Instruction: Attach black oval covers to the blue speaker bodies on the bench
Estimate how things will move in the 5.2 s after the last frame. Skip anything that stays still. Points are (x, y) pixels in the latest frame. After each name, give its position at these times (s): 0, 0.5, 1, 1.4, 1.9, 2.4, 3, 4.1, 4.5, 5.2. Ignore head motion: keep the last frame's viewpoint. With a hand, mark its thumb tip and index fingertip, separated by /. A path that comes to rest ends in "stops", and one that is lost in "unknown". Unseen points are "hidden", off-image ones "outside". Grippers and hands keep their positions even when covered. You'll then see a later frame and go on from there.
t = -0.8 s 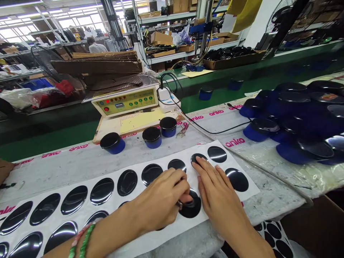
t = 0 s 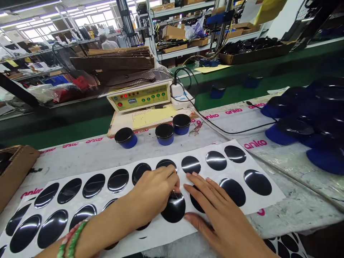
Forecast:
bundle of black trim strips: (178, 206) (174, 200) (109, 207) (174, 167) hidden hidden (155, 194) (150, 205) (115, 183) (130, 181)
white sheet of black oval covers: (150, 197) (148, 198) (154, 193) (157, 191) (158, 187) (158, 187) (166, 185) (168, 188) (167, 191) (172, 196)
left hand: (161, 188)/(173, 191) (172, 195)/(177, 195) (116, 195)/(105, 211) (175, 160)/(182, 162) (179, 161)/(182, 159) (179, 162)/(178, 166) (149, 188)/(170, 180) (151, 197)/(156, 202) (133, 169)/(134, 163) (171, 166)/(175, 168)
right hand: (187, 210)/(182, 187) (186, 212)/(183, 187) (193, 210)/(189, 184) (186, 185)/(183, 169) (187, 183)/(184, 170) (187, 183)/(187, 165) (188, 184)/(181, 168) (178, 200)/(174, 180) (188, 198)/(182, 181) (186, 194)/(181, 184)

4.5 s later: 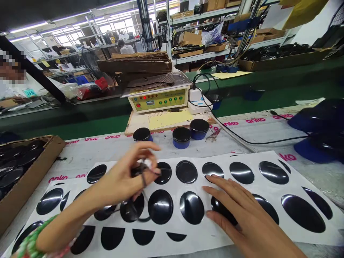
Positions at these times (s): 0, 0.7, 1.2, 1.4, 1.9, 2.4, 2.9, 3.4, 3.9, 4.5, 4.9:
bundle of black trim strips: (140, 179) (153, 179) (161, 180) (165, 180) (158, 217) (160, 214) (165, 213) (161, 215) (80, 208) (174, 176) (172, 179)
white sheet of black oval covers: (185, 195) (190, 201) (190, 197) (190, 197) (189, 196) (190, 196) (190, 196) (190, 196) (195, 194) stops
left hand: (156, 168)/(158, 162) (188, 170)/(191, 173) (188, 178)/(190, 180) (172, 173)/(164, 181) (162, 199)/(175, 199) (161, 202)/(173, 191) (163, 194)/(171, 195) (163, 202)/(174, 197) (100, 174)/(82, 188) (177, 167)/(181, 168) (179, 170)/(182, 171)
right hand: (207, 206)/(201, 187) (204, 201)/(199, 190) (204, 199)/(204, 198) (203, 197)/(202, 193) (184, 224)/(176, 203) (183, 220)/(176, 197) (184, 216)/(176, 195) (184, 219)/(176, 197) (196, 219)/(186, 201) (191, 210)/(184, 196) (192, 209)/(184, 195)

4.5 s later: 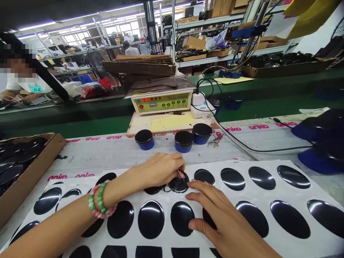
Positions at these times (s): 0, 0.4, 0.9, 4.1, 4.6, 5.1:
bundle of black trim strips: (175, 181) (173, 184) (172, 191) hidden hidden outside
blue speaker body with black top: hidden hidden hidden (218, 101) (234, 110) hidden
left hand: (178, 172)/(182, 173) (180, 175)/(183, 176) (178, 180)/(175, 181) unknown
right hand: (192, 217)/(185, 202) (192, 216)/(184, 201) (191, 222)/(182, 203) (219, 105)/(219, 98) (232, 108)/(233, 102) (215, 155)/(204, 145)

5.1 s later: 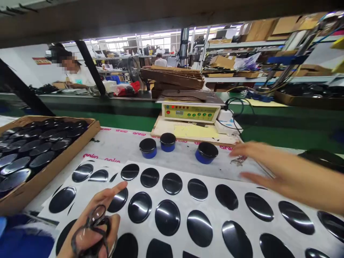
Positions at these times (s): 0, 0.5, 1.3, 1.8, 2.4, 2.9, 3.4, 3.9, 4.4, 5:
bundle of black trim strips: (91, 233) (114, 235) (127, 223) (126, 230) (52, 255) (100, 226) (95, 228) (130, 212) (136, 215) (137, 213)
small bunch of black trim strips: hidden hidden hidden hidden hidden hidden (225, 176) (178, 187) (184, 192) (186, 202)
left hand: (105, 230)/(104, 192) (128, 209)/(139, 196) (129, 198)/(137, 183) (133, 205)/(143, 185) (76, 222)/(81, 217) (114, 201)/(114, 203) (115, 203)/(116, 206) (140, 192)/(142, 202) (141, 191)/(154, 186) (139, 192)/(154, 185)
right hand: (244, 172)/(232, 159) (219, 241)/(198, 236) (178, 207)/(170, 213) unknown

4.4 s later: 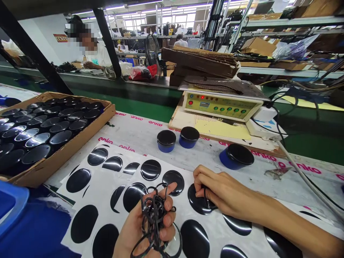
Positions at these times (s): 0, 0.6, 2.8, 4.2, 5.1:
bundle of black trim strips: (154, 219) (155, 216) hidden (132, 212) hidden
small bunch of black trim strips: (207, 199) (210, 213) hidden (230, 166) (145, 164)
right hand: (205, 188)/(198, 193) (212, 192)/(204, 201) (196, 183)/(177, 179) (227, 160)/(229, 166) (137, 219)/(135, 202)

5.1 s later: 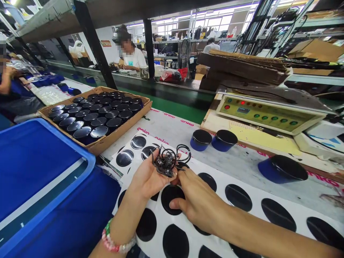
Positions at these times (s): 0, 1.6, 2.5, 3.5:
bundle of black trim strips: hidden (171, 152) (182, 229) (192, 221)
right hand: (174, 201)/(173, 186) (235, 202)/(232, 209) (191, 179)/(190, 181) (187, 170)/(187, 174)

